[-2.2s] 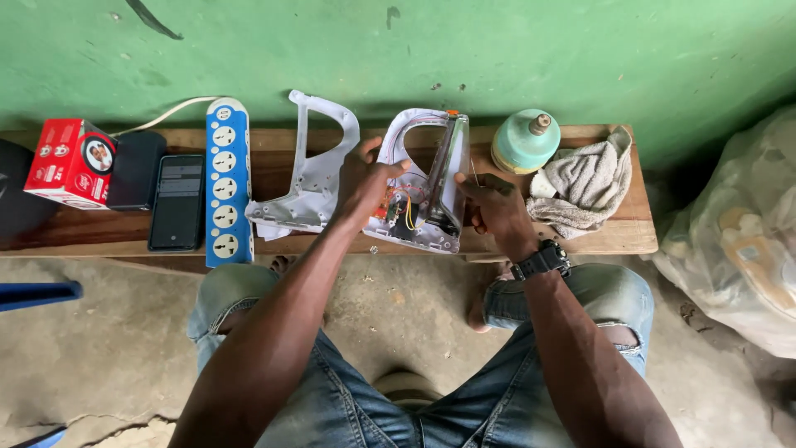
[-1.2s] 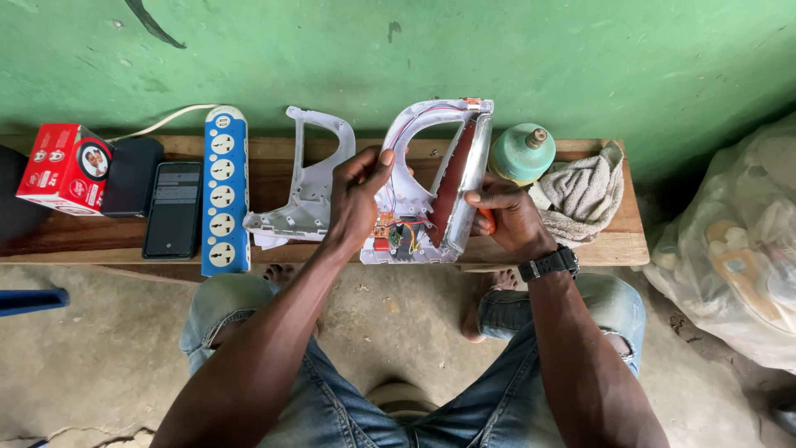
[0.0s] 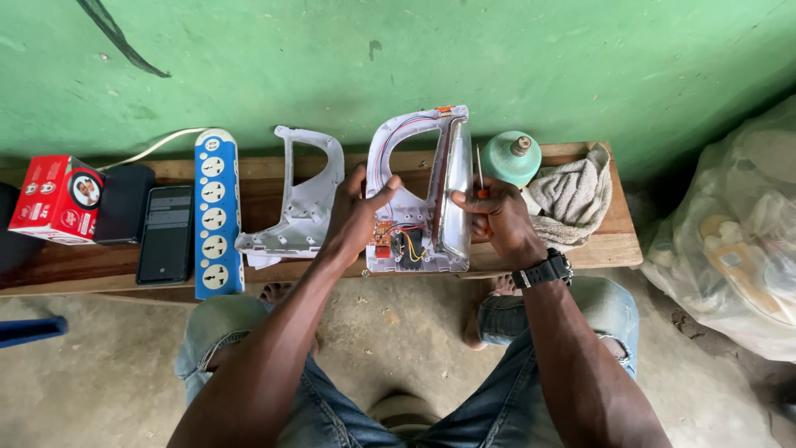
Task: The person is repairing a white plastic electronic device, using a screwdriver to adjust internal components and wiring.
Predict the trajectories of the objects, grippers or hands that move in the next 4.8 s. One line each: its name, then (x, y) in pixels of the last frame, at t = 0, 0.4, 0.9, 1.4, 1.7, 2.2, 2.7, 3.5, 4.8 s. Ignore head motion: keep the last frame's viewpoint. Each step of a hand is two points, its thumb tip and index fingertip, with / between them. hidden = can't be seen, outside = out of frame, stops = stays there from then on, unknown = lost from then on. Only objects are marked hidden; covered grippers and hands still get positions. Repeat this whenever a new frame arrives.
open white plastic lamp body with wiring: (418, 197) (413, 203) (421, 231) (416, 240) (420, 238) (420, 231) (402, 207) (397, 197) (400, 201)
orange-handled screwdriver: (483, 195) (474, 204) (487, 196) (486, 196) (486, 196) (485, 196) (469, 228) (459, 222) (462, 227)
left hand: (395, 179)/(392, 172) (367, 174)/(381, 181) (381, 198)/(384, 194) (382, 191)/(382, 197) (384, 195)/(383, 197) (379, 185)/(390, 194) (353, 173)/(363, 193) (347, 169)/(356, 185) (351, 170)/(362, 179)
right hand: (455, 198)/(463, 196) (451, 194)/(458, 198) (469, 170)/(472, 192) (476, 168)/(476, 187) (475, 166)/(475, 187) (470, 168)/(473, 184) (437, 206)/(437, 219) (435, 197)/(455, 221) (446, 198)/(460, 220)

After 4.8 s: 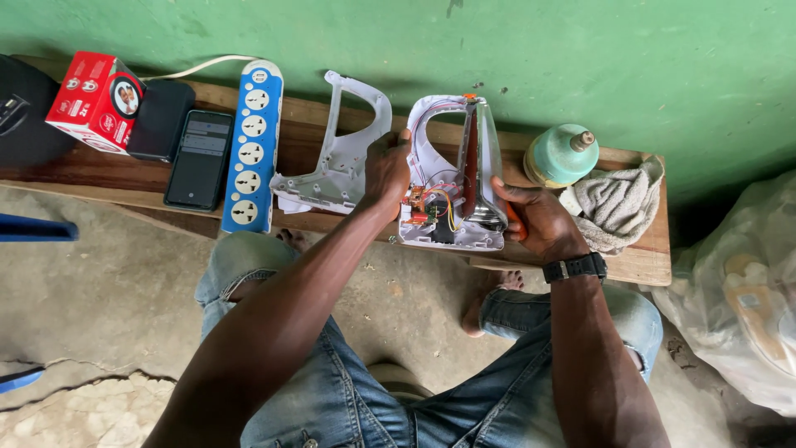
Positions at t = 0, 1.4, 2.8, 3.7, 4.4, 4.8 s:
orange-handled screwdriver: (510, 214) (513, 210) (511, 210) (511, 214) (537, 180) (537, 179)
left hand: (407, 134)/(414, 146) (409, 130)/(414, 147) (418, 153)/(418, 165) (410, 168)/(408, 150) (420, 159)/(432, 150) (443, 178)/(451, 166)
right hand: (499, 182)/(510, 207) (504, 182)/(503, 198) (498, 176)/(514, 206) (494, 183)/(511, 219) (517, 182)/(516, 169) (516, 175)/(516, 169)

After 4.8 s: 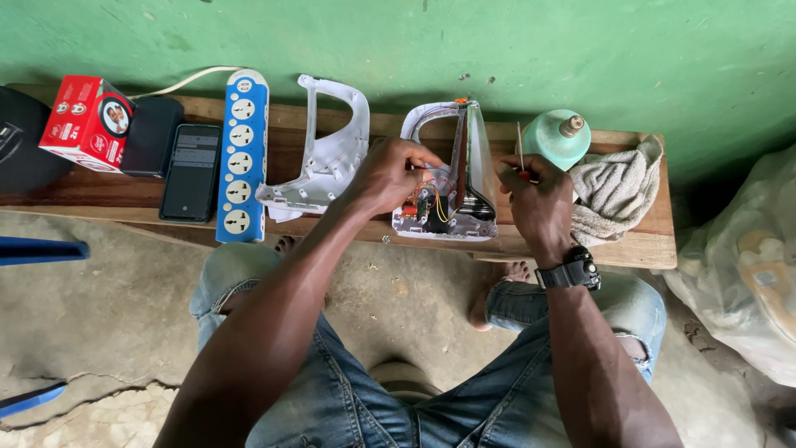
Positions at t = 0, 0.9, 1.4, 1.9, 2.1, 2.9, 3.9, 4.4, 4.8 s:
open white plastic lamp body with wiring: (445, 174) (436, 174) (433, 161) (426, 162) (424, 162) (419, 164) stops
orange-handled screwdriver: (522, 172) (473, 173) (451, 150) (428, 161) (424, 163) (423, 163) (428, 161) stops
left hand: (430, 177)/(437, 164) (382, 180)/(391, 170) (393, 191)/(397, 184) (383, 189)/(392, 183) (383, 190)/(390, 183) stops
right hand: (501, 169)/(502, 163) (470, 175)/(474, 156) (449, 154)/(459, 129) (415, 171)/(426, 144) (410, 172)/(423, 151) (406, 170)/(422, 157) (413, 164)/(426, 154) stops

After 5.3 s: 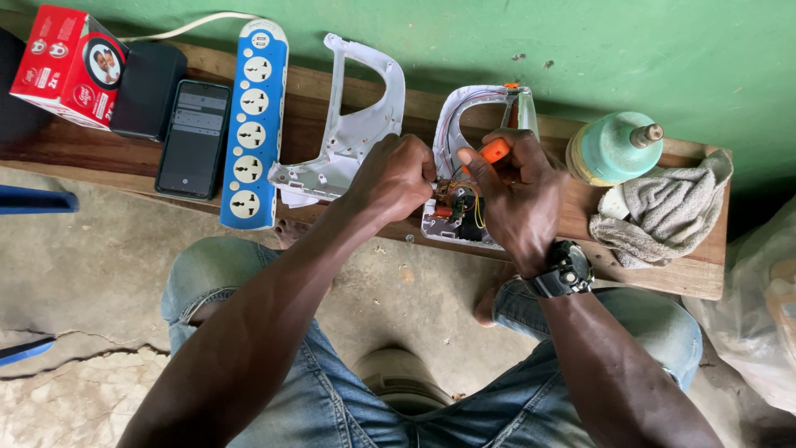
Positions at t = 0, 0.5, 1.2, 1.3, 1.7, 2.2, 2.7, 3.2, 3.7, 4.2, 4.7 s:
right hand: (462, 157)/(486, 146) (465, 155)/(487, 145) (465, 155)/(489, 147) (463, 154)/(488, 146) (466, 152)/(484, 144) (465, 151)/(486, 145) (469, 147)/(487, 146) (471, 146)/(492, 145) (474, 143)/(492, 144) (471, 143)/(490, 144) (477, 138)/(493, 142)

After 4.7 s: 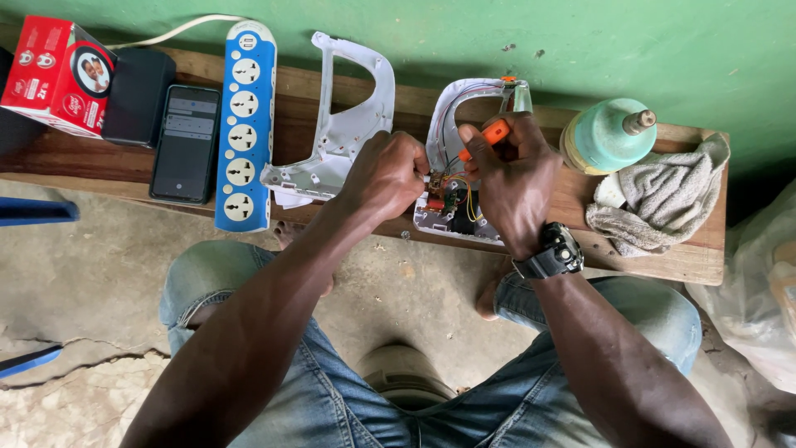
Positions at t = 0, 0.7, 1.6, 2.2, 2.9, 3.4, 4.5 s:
orange-handled screwdriver: (484, 139) (492, 137) (480, 155) (476, 161) (462, 168) (472, 163) (480, 151)
right hand: (467, 131)/(484, 133) (479, 124)/(493, 130) (453, 154)/(481, 149) (457, 158)/(475, 154) (440, 170)/(457, 157) (451, 161)/(470, 151) (462, 143)/(479, 146)

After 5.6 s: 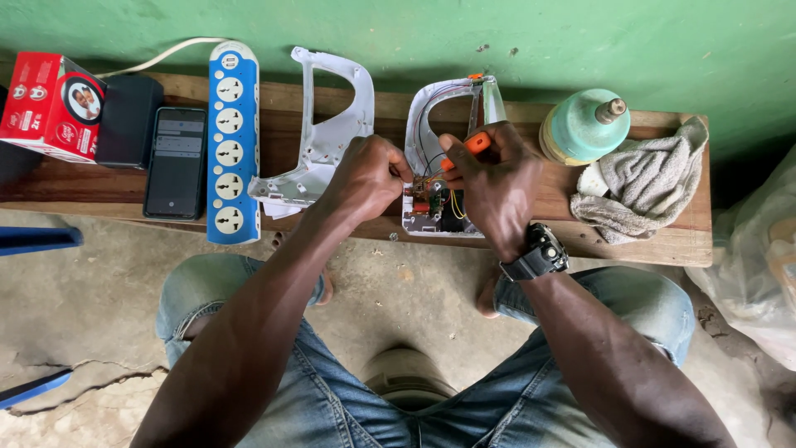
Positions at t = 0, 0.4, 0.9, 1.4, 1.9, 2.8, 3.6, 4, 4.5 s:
orange-handled screwdriver: (468, 148) (462, 156) (449, 175) (441, 179) (453, 173) (454, 170) (463, 165) (468, 160) (456, 161)
left hand: (392, 180)/(408, 178) (395, 178)/(410, 177) (398, 181)/(406, 184) (402, 178)/(405, 178) (397, 181)/(406, 182) (401, 191)/(408, 182) (374, 172)/(390, 161) (402, 177)/(409, 163) (399, 184)/(405, 181)
right hand: (448, 139)/(465, 150) (438, 151)/(459, 156) (425, 177)/(445, 165) (417, 182)/(436, 171) (430, 175)/(448, 163) (431, 173)/(447, 163) (440, 164)/(458, 157) (447, 158)/(465, 150) (433, 162)/(453, 150)

